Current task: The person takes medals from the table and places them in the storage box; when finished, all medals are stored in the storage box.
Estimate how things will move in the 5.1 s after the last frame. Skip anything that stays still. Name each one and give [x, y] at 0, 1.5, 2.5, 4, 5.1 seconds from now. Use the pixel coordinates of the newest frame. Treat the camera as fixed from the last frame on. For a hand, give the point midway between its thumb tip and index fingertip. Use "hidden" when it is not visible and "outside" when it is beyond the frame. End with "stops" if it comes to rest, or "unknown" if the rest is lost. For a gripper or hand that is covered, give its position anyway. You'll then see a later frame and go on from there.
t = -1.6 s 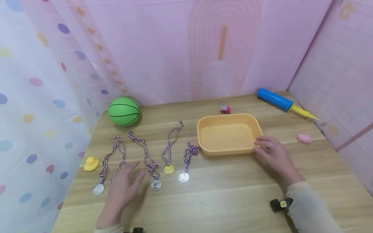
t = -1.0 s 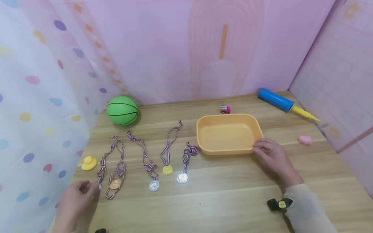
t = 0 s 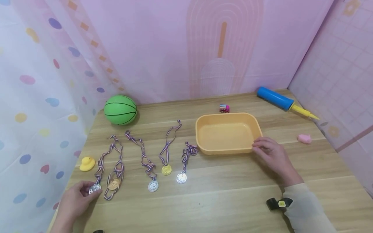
silver medal with striped ribbon: [95, 189] [115, 152] [174, 133] [238, 127] [234, 139]
left hand: [91, 186] [103, 152] [161, 132] [225, 125] [222, 137]

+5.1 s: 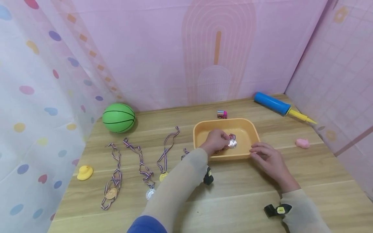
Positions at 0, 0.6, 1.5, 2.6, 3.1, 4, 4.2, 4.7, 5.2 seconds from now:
silver medal with striped ribbon: [232, 144] [226, 141] [218, 139] stops
left hand: [220, 142] [213, 141] [203, 136] [158, 150] [171, 174] [172, 183] stops

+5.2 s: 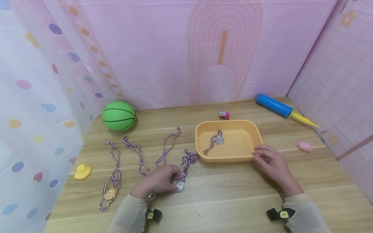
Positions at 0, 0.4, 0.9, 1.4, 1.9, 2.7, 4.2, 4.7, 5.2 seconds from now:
silver medal with striped ribbon: [180, 186] [181, 183] [179, 174] [176, 165] [183, 159] [213, 143] [243, 140] [242, 144] [244, 146]
left hand: [171, 184] [171, 181] [169, 170] [166, 161] [171, 155] [201, 139] [231, 137] [231, 141] [232, 142]

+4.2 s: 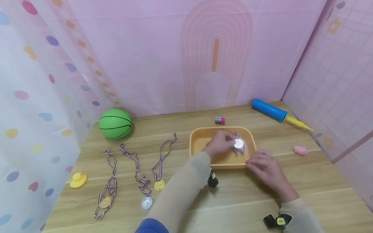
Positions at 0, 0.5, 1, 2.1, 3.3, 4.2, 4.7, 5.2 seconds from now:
left hand: [226, 142] [227, 145] [228, 147] [227, 140] [153, 162] [150, 182] stops

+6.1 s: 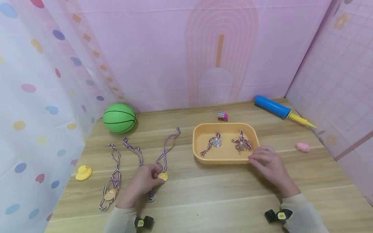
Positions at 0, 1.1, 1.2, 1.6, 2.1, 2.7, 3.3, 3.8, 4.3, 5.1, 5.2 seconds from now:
gold medal with striped ribbon: [163, 177] [164, 176] [164, 176] [164, 176] [165, 171] [168, 160] [175, 147] [194, 139] [216, 128] [238, 135] [236, 136]
left hand: [155, 177] [154, 174] [154, 174] [155, 173] [155, 167] [157, 156] [163, 143] [181, 135] [202, 125] [225, 130] [224, 131]

